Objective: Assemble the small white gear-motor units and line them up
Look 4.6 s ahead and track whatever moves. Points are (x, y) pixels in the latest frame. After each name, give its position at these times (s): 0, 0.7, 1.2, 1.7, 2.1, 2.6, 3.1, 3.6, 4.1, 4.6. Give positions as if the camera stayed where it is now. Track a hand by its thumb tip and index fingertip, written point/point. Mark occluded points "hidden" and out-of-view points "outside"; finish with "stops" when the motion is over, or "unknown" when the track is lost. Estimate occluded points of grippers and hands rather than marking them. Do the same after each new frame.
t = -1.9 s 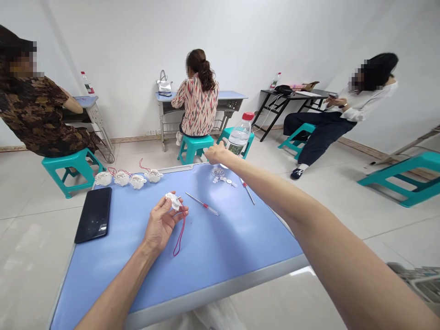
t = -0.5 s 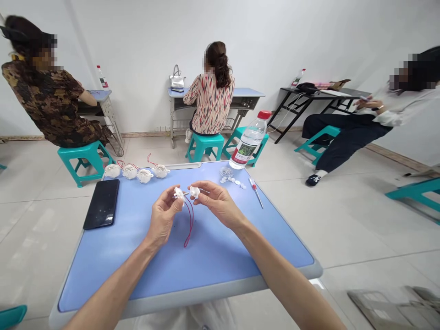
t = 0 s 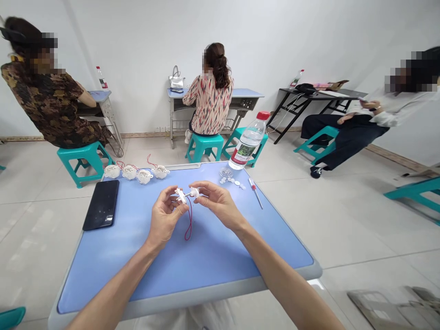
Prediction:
white round motor housing with red wires: (181, 195) (184, 199) (187, 200) (186, 200) (188, 199) (186, 203) stops
small white rotor with metal shaft: (195, 192) (195, 194) (195, 196) (194, 197) (198, 194) (196, 197) (197, 201) (195, 201) stops
left hand: (188, 205)/(180, 188) (190, 209)/(182, 188) (191, 211)/(184, 189) (192, 211)/(184, 190) (185, 204)/(184, 198) (185, 207)/(188, 212) (186, 207)/(185, 218) (185, 206)/(186, 217) (186, 207)/(187, 218) (186, 209)/(190, 218)
right hand: (196, 199)/(192, 187) (197, 197)/(192, 188) (196, 201)/(192, 191) (195, 203)/(191, 194) (200, 199)/(194, 190) (198, 202)/(192, 192) (196, 206)/(193, 197) (195, 201)/(192, 200) (195, 206)/(194, 199) (196, 200)/(194, 203)

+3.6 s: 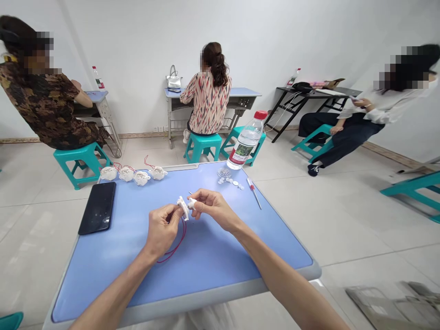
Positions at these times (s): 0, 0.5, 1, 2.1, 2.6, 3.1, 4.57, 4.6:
left hand: (183, 209)/(184, 220) (183, 209)/(185, 221) (184, 211)/(187, 221) (183, 210)/(187, 212) (181, 208)/(184, 210) (173, 203)/(172, 198) (176, 210)/(177, 190) (177, 212)/(177, 189)

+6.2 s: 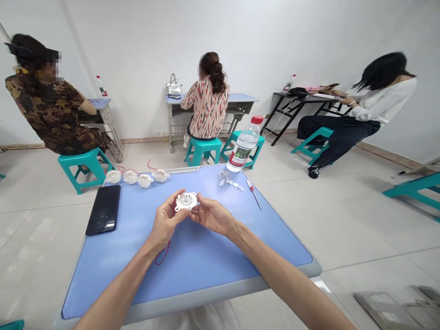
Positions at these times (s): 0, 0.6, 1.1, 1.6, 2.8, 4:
right hand: (194, 194)/(188, 199) (191, 207)/(186, 199) (189, 203)/(187, 201) (216, 183)/(211, 186) (223, 181)/(220, 184) (220, 183)/(218, 186)

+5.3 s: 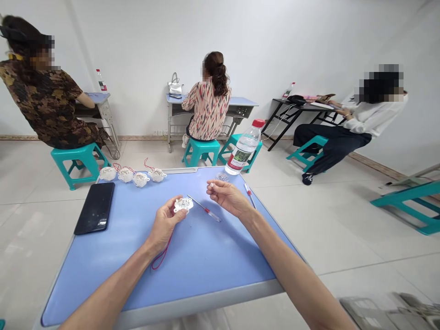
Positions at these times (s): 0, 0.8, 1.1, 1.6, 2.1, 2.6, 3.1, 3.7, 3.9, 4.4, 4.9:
tiny gear: (210, 186) (192, 193) (191, 198) (188, 201) (187, 204) hidden hidden hidden hidden hidden hidden
left hand: (187, 209)/(184, 196) (189, 210)/(186, 196) (190, 210)/(188, 198) (190, 211)/(189, 199) (192, 212)/(190, 199) (193, 213)/(191, 202) (193, 213)/(191, 203) (193, 213)/(191, 203) (192, 213)/(191, 205) (192, 213)/(190, 204) (192, 213)/(188, 200)
right hand: (211, 186)/(207, 184) (193, 193)/(190, 191) (194, 199)/(191, 199) (191, 204)/(189, 203) (189, 205)/(188, 205) (189, 208)/(186, 207) stops

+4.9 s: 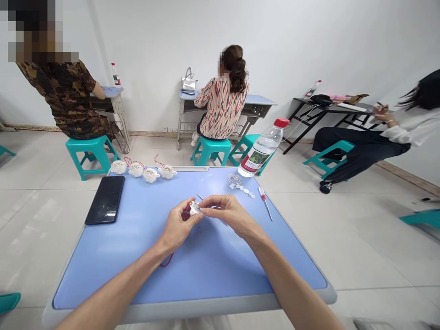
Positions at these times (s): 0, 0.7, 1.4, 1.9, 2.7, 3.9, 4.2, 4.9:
right hand: (201, 210)/(199, 209) (203, 209)/(198, 207) (205, 209)/(200, 208) (206, 209)/(199, 209) (208, 211)/(201, 210) (211, 216)/(204, 214) (210, 214)/(206, 215) (209, 212)/(204, 212)

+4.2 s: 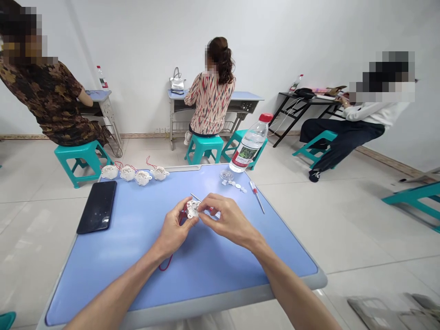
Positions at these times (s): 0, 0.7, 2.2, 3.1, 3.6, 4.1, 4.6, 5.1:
right hand: (203, 214)/(198, 215) (201, 212)/(197, 212) (230, 181)/(223, 179) (225, 181)/(221, 182) (229, 179)/(227, 181) (227, 181)/(225, 184) (228, 182)/(217, 182) (224, 185)/(217, 184)

